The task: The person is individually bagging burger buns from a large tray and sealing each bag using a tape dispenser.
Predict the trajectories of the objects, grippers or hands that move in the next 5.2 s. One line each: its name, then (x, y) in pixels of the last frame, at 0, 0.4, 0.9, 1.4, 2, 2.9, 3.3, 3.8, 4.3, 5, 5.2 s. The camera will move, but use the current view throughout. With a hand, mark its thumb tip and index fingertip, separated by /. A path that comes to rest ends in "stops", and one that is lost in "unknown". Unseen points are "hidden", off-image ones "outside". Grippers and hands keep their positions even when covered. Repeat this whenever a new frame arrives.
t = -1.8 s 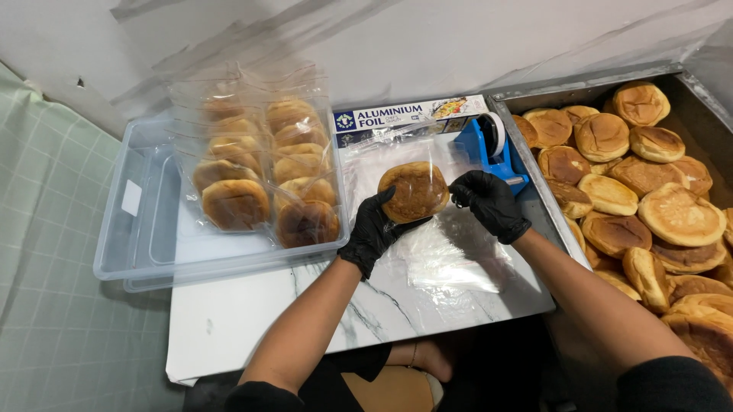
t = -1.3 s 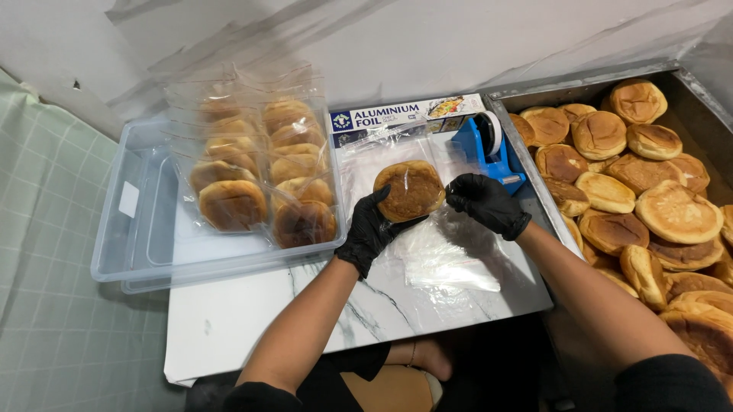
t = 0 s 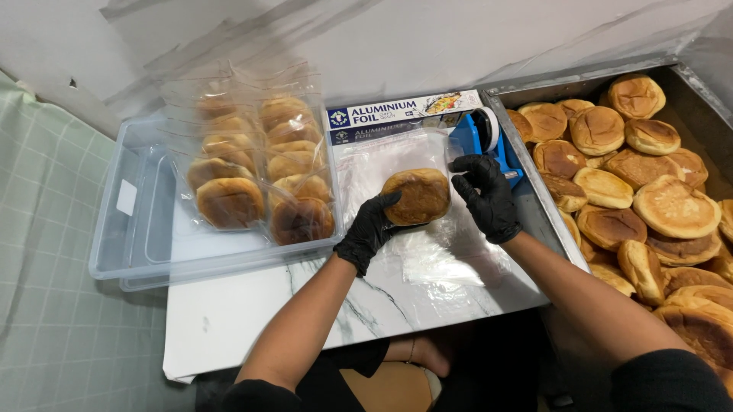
bun in a clear plastic bag: (416, 196) (417, 196) (426, 182) (429, 179) (430, 184) (434, 185) (437, 187) (450, 175) (450, 177) (436, 187) (433, 187)
left hand: (401, 192)/(402, 187) (403, 193)/(403, 187) (405, 189)/(406, 178) (395, 183)/(405, 176) (408, 197)/(409, 181) (410, 191)/(413, 180) (407, 189)/(411, 164) (427, 206)/(415, 196) (417, 193)/(408, 177) (432, 213)/(417, 177) (429, 209)/(420, 189)
right hand: (456, 176)/(454, 165) (459, 172)/(453, 168) (475, 163)/(467, 162) (478, 160)/(470, 163) (473, 165)/(469, 165) (473, 161)/(472, 168) (478, 158)/(477, 164) (493, 151)/(493, 158) (490, 151)/(491, 158) (474, 157)/(475, 164) (471, 157)/(471, 165)

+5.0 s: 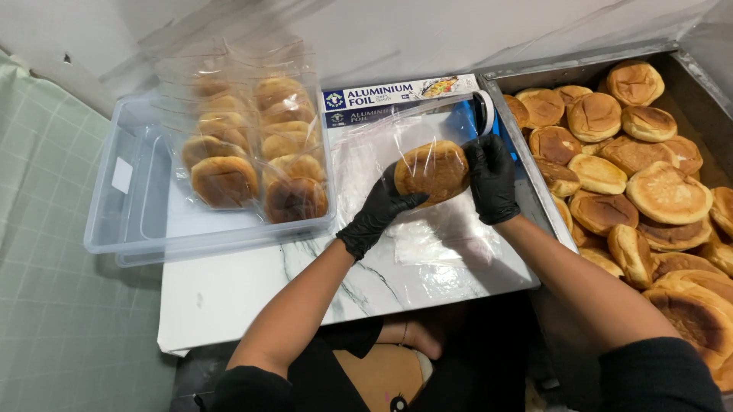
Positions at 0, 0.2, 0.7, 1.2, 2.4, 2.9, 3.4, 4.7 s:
bun in a clear plastic bag: (432, 173) (429, 172) (411, 157) (407, 156) (425, 169) (429, 178) (428, 186) (434, 178)
left hand: (427, 198)/(413, 163) (424, 194)/(416, 174) (409, 175)/(400, 161) (407, 172)/(397, 160) (421, 189)/(411, 171) (417, 183)/(414, 174) (407, 168)/(407, 152) (420, 184)/(418, 171)
right hand: (471, 142)/(471, 149) (468, 142)/(468, 151) (469, 141)/(466, 148) (452, 157)/(455, 162) (468, 144)/(464, 147) (462, 148)/(461, 149) (454, 153)/(454, 154) (483, 135)/(483, 131)

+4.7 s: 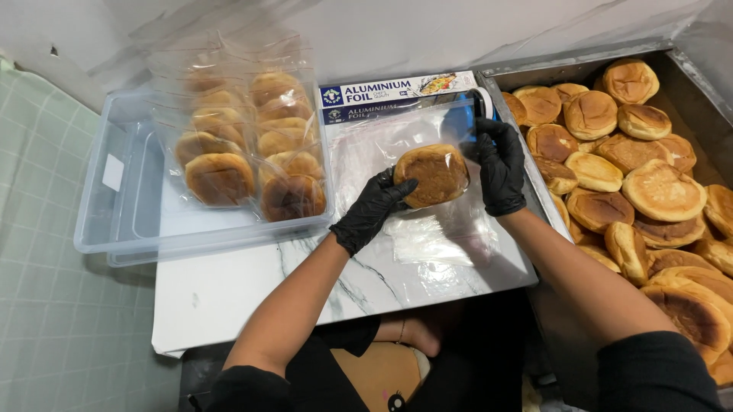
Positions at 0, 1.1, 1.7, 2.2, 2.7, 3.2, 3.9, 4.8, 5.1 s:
bun in a clear plastic bag: (432, 175) (410, 154) (432, 156) (429, 157) (428, 153) (430, 151) (410, 151) (418, 167) (253, 178)
left hand: (418, 181)/(416, 168) (405, 167)/(398, 148) (426, 204)/(427, 153) (383, 160)/(383, 160) (385, 161)/(385, 169) (387, 162)/(383, 156) (403, 167)/(394, 155) (404, 184)/(392, 161) (246, 204)/(221, 161)
right hand: (481, 131)/(481, 127) (420, 183)/(428, 139) (439, 166)/(441, 142) (450, 158)/(443, 141) (460, 146)/(448, 140) (458, 143)/(450, 137) (450, 147)/(450, 146) (464, 148)/(456, 148) (461, 152)/(447, 156)

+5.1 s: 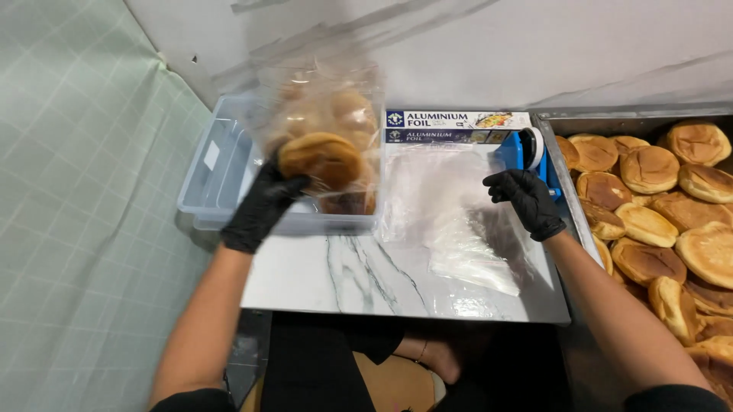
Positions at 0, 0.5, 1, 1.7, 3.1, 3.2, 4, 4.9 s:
bun in a clear plastic bag: (321, 160) (282, 182) (290, 187) (290, 162) (291, 169) stops
left hand: (310, 181)/(299, 146) (260, 194)/(264, 170) (260, 181)/(246, 173) (312, 183)/(311, 180) (443, 200)/(437, 175) (440, 196)/(439, 174) (453, 183)/(423, 148) (440, 177)/(440, 171)
right hand: (502, 173)/(489, 177) (497, 176)/(485, 182) (498, 176)/(484, 184) (482, 188)/(476, 197) (471, 205)/(470, 202) (473, 195)/(475, 193) (491, 179)/(492, 170) (499, 172)/(500, 171)

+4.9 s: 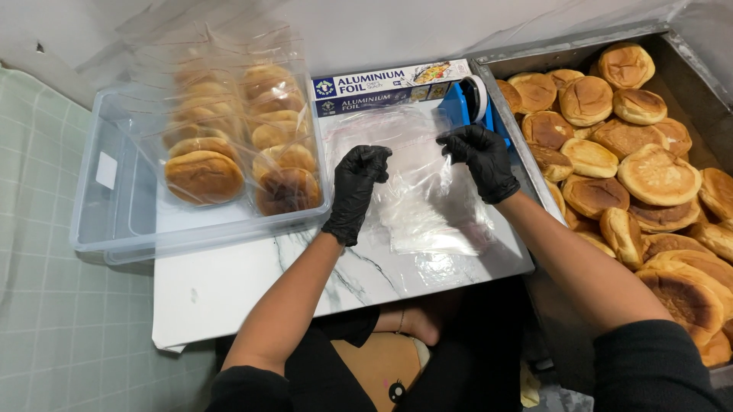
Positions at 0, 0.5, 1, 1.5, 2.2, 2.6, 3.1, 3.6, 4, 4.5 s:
clear plastic bag: (416, 183) (418, 181) (421, 181) (413, 179) (421, 192) (420, 196) (422, 198) (415, 196) (426, 187) (437, 210)
left hand: (385, 154)/(384, 148) (377, 152)/(374, 156) (383, 175)/(408, 146) (385, 152)/(378, 131) (397, 163)/(393, 156) (395, 164)/(390, 165) (394, 170)/(396, 173) (382, 156)/(376, 157) (399, 169)/(391, 150) (352, 155)/(400, 144)
right hand: (447, 138)/(448, 137) (448, 138)/(459, 109) (432, 164)/(443, 110) (455, 147)/(429, 124) (450, 144)/(450, 138) (442, 157)/(441, 141) (446, 157)/(445, 153) (443, 167)/(440, 152) (461, 135)/(466, 130) (446, 160)/(445, 152)

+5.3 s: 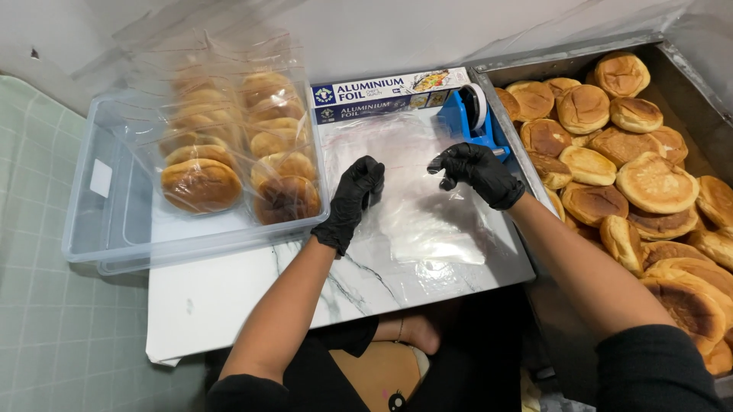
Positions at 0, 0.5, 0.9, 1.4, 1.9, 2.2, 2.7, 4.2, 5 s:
clear plastic bag: (415, 206) (420, 205) (427, 204) (429, 200) (428, 195) (427, 195) (428, 199) (422, 207) (423, 218)
large bun with a pale side: (657, 183) (657, 183) (657, 183) (647, 189) (656, 212) stops
golden brown bun: (624, 145) (624, 145) (624, 145) (624, 145) (624, 145) (612, 151) (587, 160) (408, 149) (414, 177)
right hand: (443, 161)/(438, 161) (445, 159)/(441, 159) (519, 110)/(529, 92) (624, 170)/(665, 170) (615, 135)/(631, 137) (593, 141)/(607, 145) (579, 148)/(616, 128) (408, 182)/(412, 122) (419, 176)/(407, 143)

